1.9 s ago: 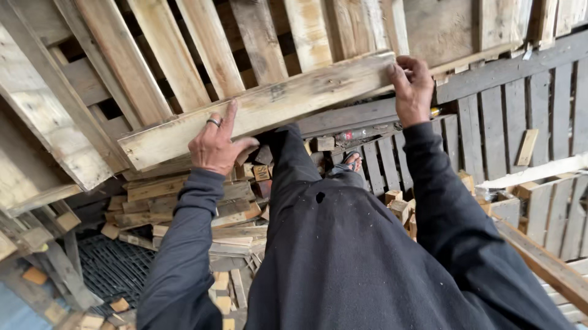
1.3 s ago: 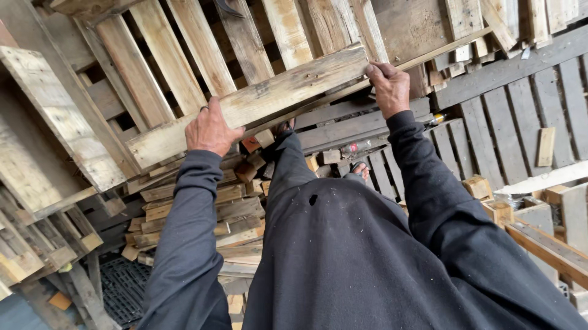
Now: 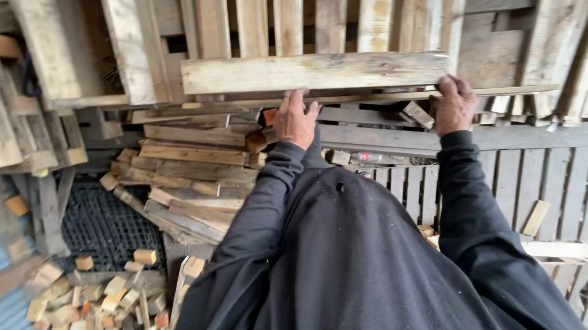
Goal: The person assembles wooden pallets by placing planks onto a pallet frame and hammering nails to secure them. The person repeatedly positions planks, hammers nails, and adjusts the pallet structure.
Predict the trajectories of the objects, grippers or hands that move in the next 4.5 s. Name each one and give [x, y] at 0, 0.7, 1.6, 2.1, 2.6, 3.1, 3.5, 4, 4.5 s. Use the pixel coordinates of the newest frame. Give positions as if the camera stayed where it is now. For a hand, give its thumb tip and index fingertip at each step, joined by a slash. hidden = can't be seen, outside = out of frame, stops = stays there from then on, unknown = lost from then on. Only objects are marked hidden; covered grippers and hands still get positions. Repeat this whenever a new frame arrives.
long pale wooden plank: [315, 72] hidden [315, 77] [308, 89] [308, 93] [305, 94] [302, 87] stops
black-handled claw hammer: outside outside outside outside outside outside outside outside [443, 178]
right hand: [446, 80]/[443, 75] [406, 95]/[398, 85] [439, 84]/[440, 78] [428, 103]/[426, 99] [425, 107]/[422, 104] [444, 96]/[449, 89] outside [454, 36]/[467, 41] [417, 196]/[412, 201]

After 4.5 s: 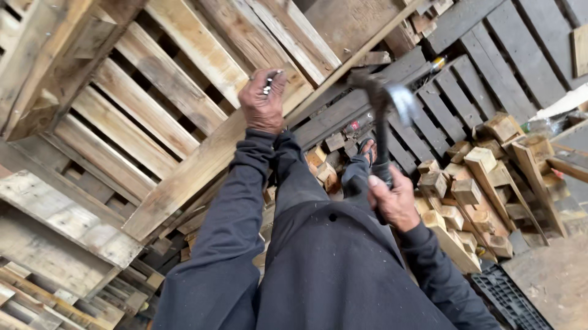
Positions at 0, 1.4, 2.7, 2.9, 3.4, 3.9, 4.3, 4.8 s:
black-handled claw hammer: [382, 142] [448, 94] [371, 111] [365, 112] [357, 117] [357, 114] [349, 118] [326, 117]
left hand: [286, 74]/[281, 73] [257, 53]/[247, 34] [242, 49]/[240, 44] [235, 47]/[230, 40] [237, 43]/[235, 39] [240, 38]/[245, 39] [269, 72]/[268, 70] [284, 76]/[280, 70]
right hand: [371, 175]/[373, 178] [431, 156]/[410, 149] [553, 118]/[504, 118] [380, 131]/[387, 149] [367, 131]/[367, 143] [360, 132]/[366, 143] [351, 140]/[357, 140] [340, 149]/[349, 155]

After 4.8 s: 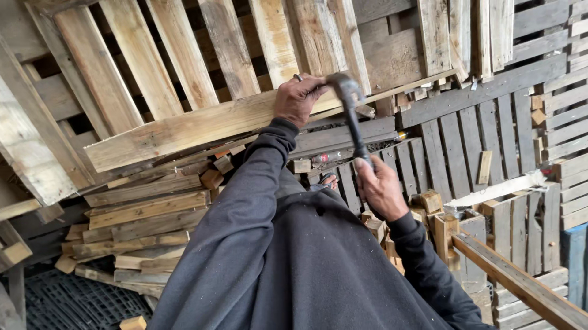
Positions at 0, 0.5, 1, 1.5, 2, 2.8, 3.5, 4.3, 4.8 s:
black-handled claw hammer: [356, 133] [371, 127] [367, 133] [362, 133] [369, 133] [264, 103] [232, 126] [178, 106] [188, 72]
left hand: [326, 90]/[325, 84] [284, 49]/[283, 43] [276, 52]/[277, 50] [285, 52]/[284, 41] [289, 50]/[285, 34] [120, 131]/[119, 127] [129, 120]/[121, 114] [139, 118]/[132, 113] [84, 119]/[101, 129]
right hand: [358, 162]/[358, 171] [369, 147]/[372, 160] [388, 140]/[381, 145] [374, 135]/[365, 153] [366, 147]/[370, 159] [273, 145]/[277, 142] [244, 147]/[259, 146] [188, 149]/[207, 149] [209, 96]/[228, 121]

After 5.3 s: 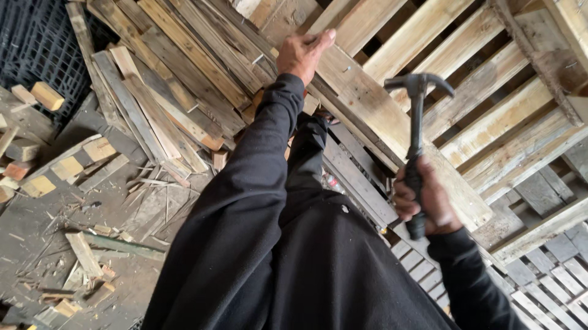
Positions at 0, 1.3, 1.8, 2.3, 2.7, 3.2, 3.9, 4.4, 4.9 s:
black-handled claw hammer: [416, 142] [430, 131] [401, 139] [380, 130] [391, 145] [426, 149] [399, 102] [394, 131] [397, 118]
left hand: [331, 32]/[326, 45] [329, 33]/[329, 42] [328, 32]/[328, 46] [333, 29]/[331, 44] [331, 18]/[321, 49] [316, 12]/[315, 28] [303, 25]/[299, 33] [268, 64]/[280, 59] [275, 73]/[284, 70]
right hand: [431, 153]/[405, 174] [427, 157]/[396, 173] [404, 164]/[386, 176] [384, 158]/[377, 162] [401, 153]/[387, 162] [406, 154]/[393, 160] [401, 151]/[398, 151] [402, 162]/[401, 170] [408, 150]/[406, 152]

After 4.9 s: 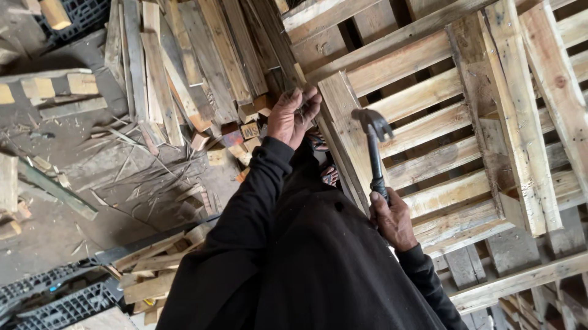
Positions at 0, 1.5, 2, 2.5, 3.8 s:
black-handled claw hammer: [376, 167] [468, 108] [547, 65] [554, 61] [411, 192]
left hand: [296, 91]/[304, 92] [317, 117]/[320, 120] [320, 117]/[321, 116] [319, 116]/[320, 117] [307, 116]/[309, 118]
right hand: [376, 195]/[373, 198] [436, 146]/[428, 128] [500, 96]/[475, 97] [500, 95]/[475, 87] [405, 219]/[398, 217]

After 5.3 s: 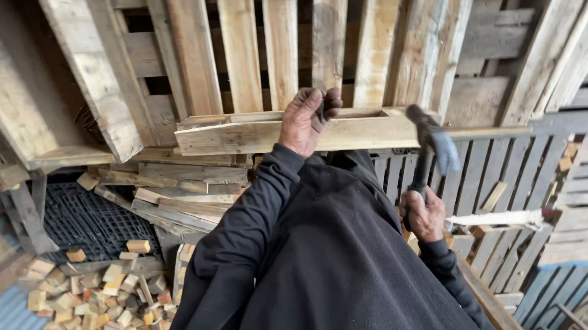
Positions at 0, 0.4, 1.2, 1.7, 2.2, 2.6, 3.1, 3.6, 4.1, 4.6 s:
black-handled claw hammer: [422, 170] [405, 187] [384, 172] [380, 168] [364, 170] [448, 200] [363, 192] [369, 141] [378, 171] [380, 164]
left hand: [313, 93]/[319, 95] [317, 116]/[318, 116] [309, 108]/[308, 102] [321, 115]/[318, 108] [323, 114]/[322, 109] [272, 72]/[263, 52] [297, 70]/[286, 65] [282, 73]/[275, 64] [258, 71]/[255, 61] [269, 73]/[257, 56]
right hand: [412, 187]/[407, 194] [390, 201]/[388, 202] [380, 190]/[381, 197] [378, 189]/[378, 196] [365, 195]/[368, 199] [397, 211]/[390, 201] [391, 206]/[397, 194] [398, 156]/[406, 143] [378, 193]/[379, 198] [393, 183]/[390, 182]

